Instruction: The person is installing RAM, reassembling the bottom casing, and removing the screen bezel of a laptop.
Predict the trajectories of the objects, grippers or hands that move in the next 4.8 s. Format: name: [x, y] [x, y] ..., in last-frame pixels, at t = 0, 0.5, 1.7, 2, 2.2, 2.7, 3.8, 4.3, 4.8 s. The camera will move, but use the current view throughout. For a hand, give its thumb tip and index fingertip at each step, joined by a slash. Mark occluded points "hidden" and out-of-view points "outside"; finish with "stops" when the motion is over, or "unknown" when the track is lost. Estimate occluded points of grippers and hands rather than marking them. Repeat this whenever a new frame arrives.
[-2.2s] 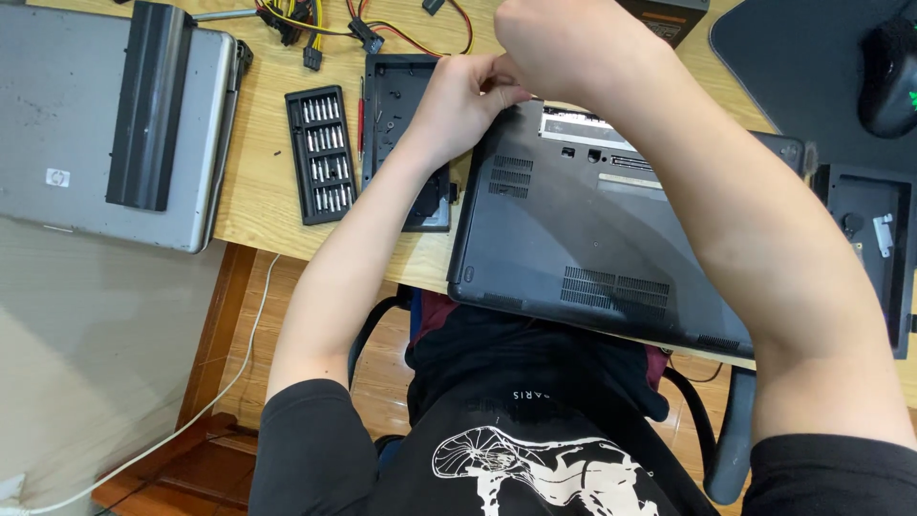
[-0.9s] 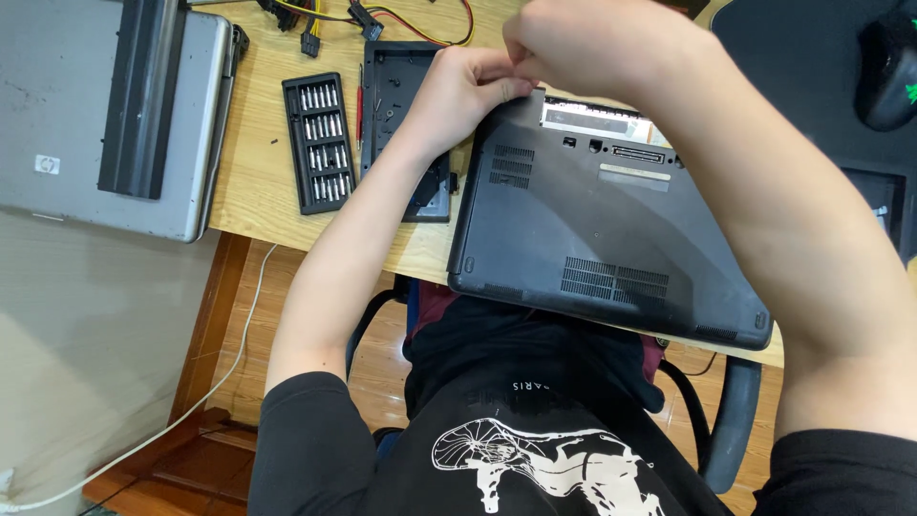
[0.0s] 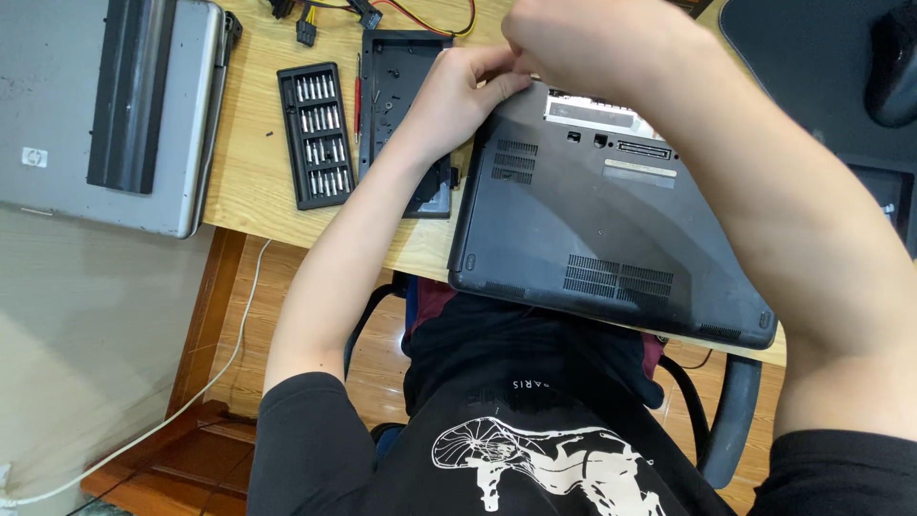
silver precision screwdriver: hidden hidden [775, 235] [747, 243] [757, 209] [779, 82] [743, 31] [803, 134] [712, 264]
left hand: [526, 81]/[534, 61] [526, 67]/[528, 46] [607, 307]/[636, 251] [615, 337]/[661, 284] [617, 333]/[664, 282] [623, 255]/[641, 214] [670, 334]/[709, 268] [644, 321]/[705, 294] [678, 335]/[704, 274]
right hand: [529, 65]/[542, 57] [505, 53]/[544, 34] [781, 254]/[787, 227] [764, 264]/[773, 244] [761, 228]/[780, 196] [775, 129]/[794, 128] [741, 64]/[747, 84] [801, 162]/[820, 153] [732, 294]/[750, 279]

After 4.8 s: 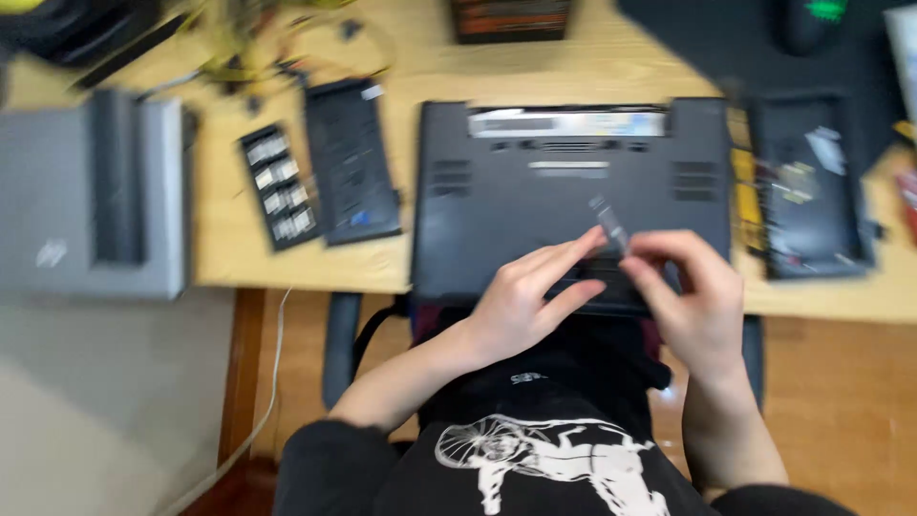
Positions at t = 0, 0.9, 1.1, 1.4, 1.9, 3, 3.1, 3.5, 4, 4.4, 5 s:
long black laptop battery: [116, 176] [116, 176] [116, 176] [116, 176] [94, 155] [565, 293] [563, 246] [535, 116] [527, 101] stops
silver precision screwdriver: [612, 229] [218, 198] [210, 199] [228, 214] stops
left hand: [595, 300]/[596, 238] [234, 197]/[220, 192] [236, 196]/[224, 193] [190, 191]/[157, 192] [147, 219]/[67, 197] [515, 251]/[518, 165] [506, 240]/[514, 164] [448, 116]/[471, 85] [450, 86]/[460, 76] [464, 104]/[467, 87] [449, 102]/[455, 84]
right hand: [639, 252]/[649, 234] [495, 321]/[480, 281] [494, 319]/[479, 279] [492, 315]/[478, 275] [490, 319]/[479, 276] [605, 290]/[554, 281] [605, 262]/[576, 251] [583, 101]/[584, 89] [556, 82]/[563, 73] [563, 87]/[568, 77] [591, 90]/[609, 89]

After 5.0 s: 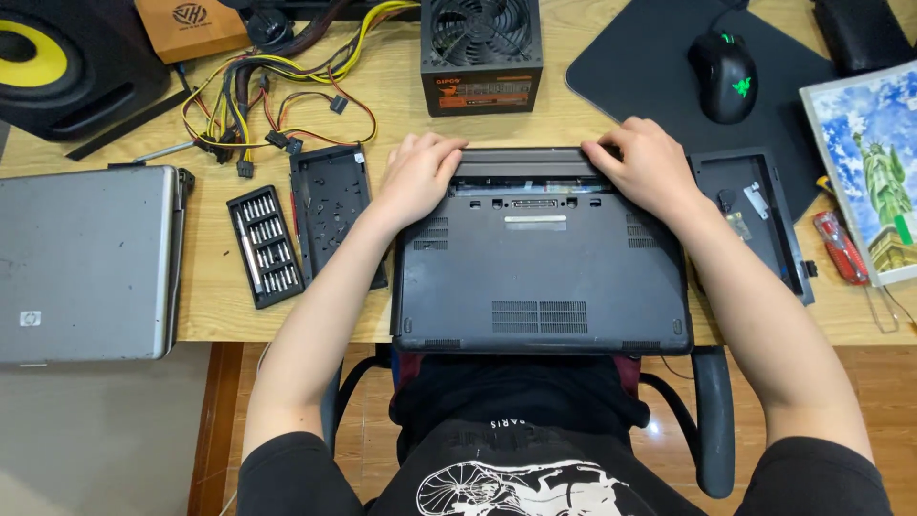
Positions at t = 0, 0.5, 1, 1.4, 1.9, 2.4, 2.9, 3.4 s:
long black laptop battery: [527, 162] [526, 164] [535, 170] [535, 175] stops
left hand: [457, 158]/[463, 143] [454, 167]/[462, 147] [467, 154]/[458, 154] [462, 152]/[453, 158] [464, 154]/[454, 161] [491, 186]/[471, 165] stops
right hand: [585, 149]/[601, 148] [589, 149]/[613, 154] [603, 138]/[619, 152] [604, 138]/[622, 156] [595, 139]/[621, 160] [580, 156]/[604, 162] [575, 179]/[584, 166] [573, 173]/[582, 166]

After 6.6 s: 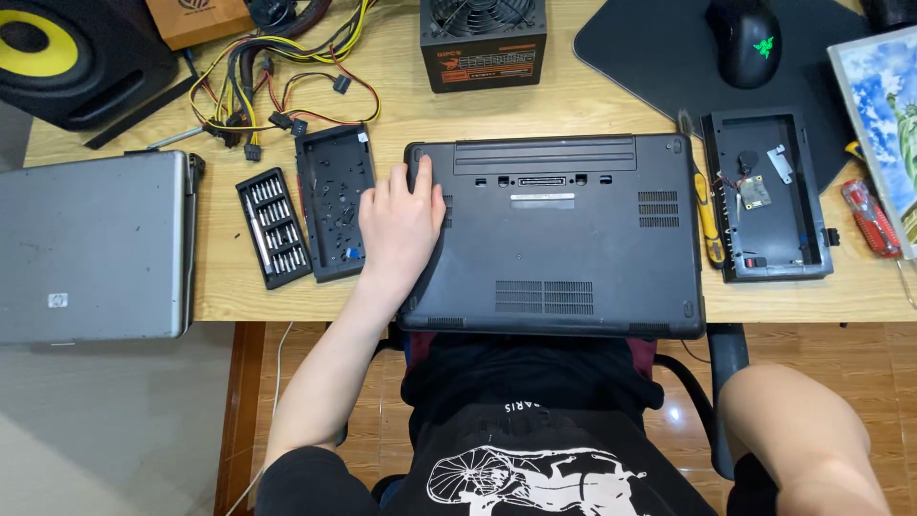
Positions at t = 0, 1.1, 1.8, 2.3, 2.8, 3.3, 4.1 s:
black Dell laptop: [549, 234] [549, 234] [552, 253] [596, 180] [437, 162] [610, 234] [508, 176]
left hand: [437, 193]/[426, 161] [540, 352]/[550, 281] [533, 325]/[559, 282] [491, 295]/[522, 208] [468, 261]/[439, 239] [544, 331]/[588, 278] [495, 294]/[471, 223]

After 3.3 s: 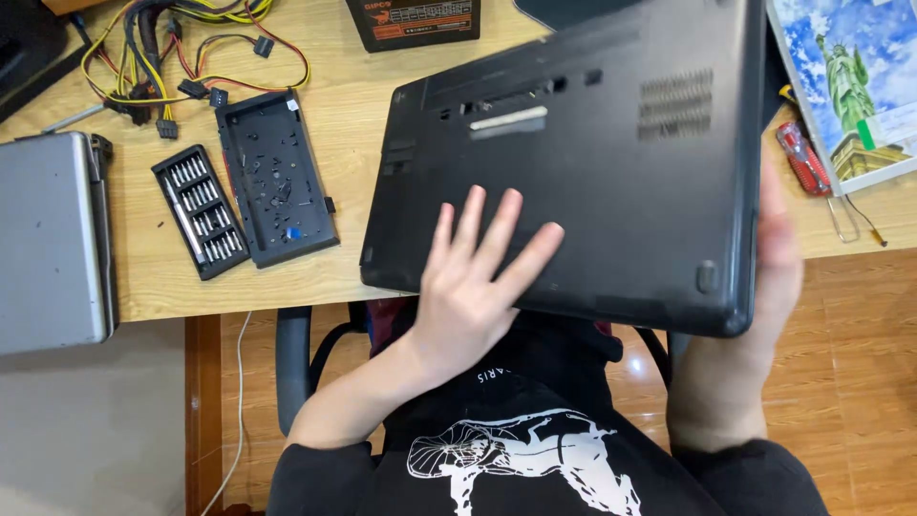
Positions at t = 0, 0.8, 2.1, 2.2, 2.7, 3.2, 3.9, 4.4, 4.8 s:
black Dell laptop: [566, 172] [438, 117] [505, 210] [500, 206] [472, 208] [477, 196] stops
left hand: [508, 286]/[548, 225] [450, 253]/[412, 175] [462, 289]/[452, 258] [458, 290]/[449, 260] [452, 287]/[444, 263] [479, 291]/[504, 292] [484, 297]/[516, 313] [509, 336]/[510, 321] [516, 341]/[515, 325]
right hand: [812, 213]/[726, 128] [559, 147]/[552, 116] [753, 87]/[749, 80] [750, 103]/[738, 94] [607, 226]/[599, 185] [586, 182]/[579, 136] [556, 216]/[549, 173] [523, 302]/[502, 252] [522, 295]/[520, 252]

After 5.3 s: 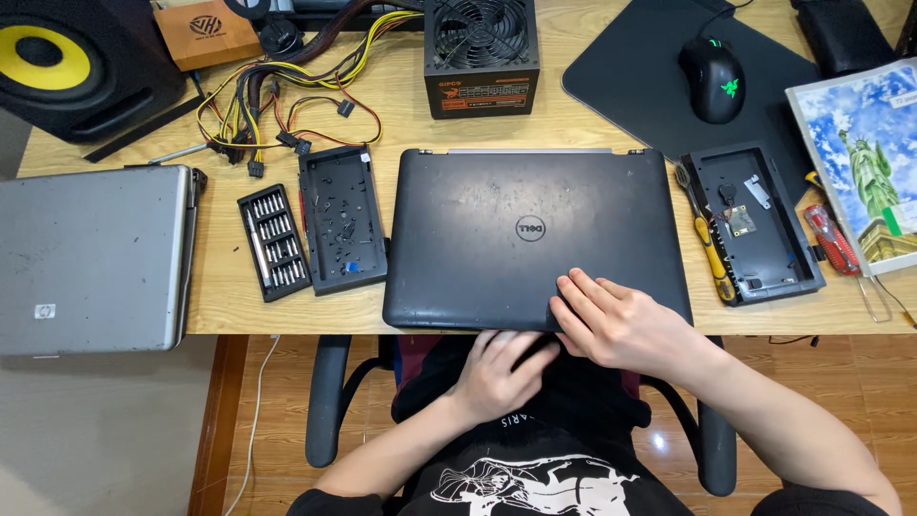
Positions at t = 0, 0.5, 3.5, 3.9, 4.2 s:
left hand: [540, 368]/[548, 351] [535, 345]/[540, 322] [537, 297]/[519, 249] [494, 255]/[485, 221] [488, 258]/[482, 221]

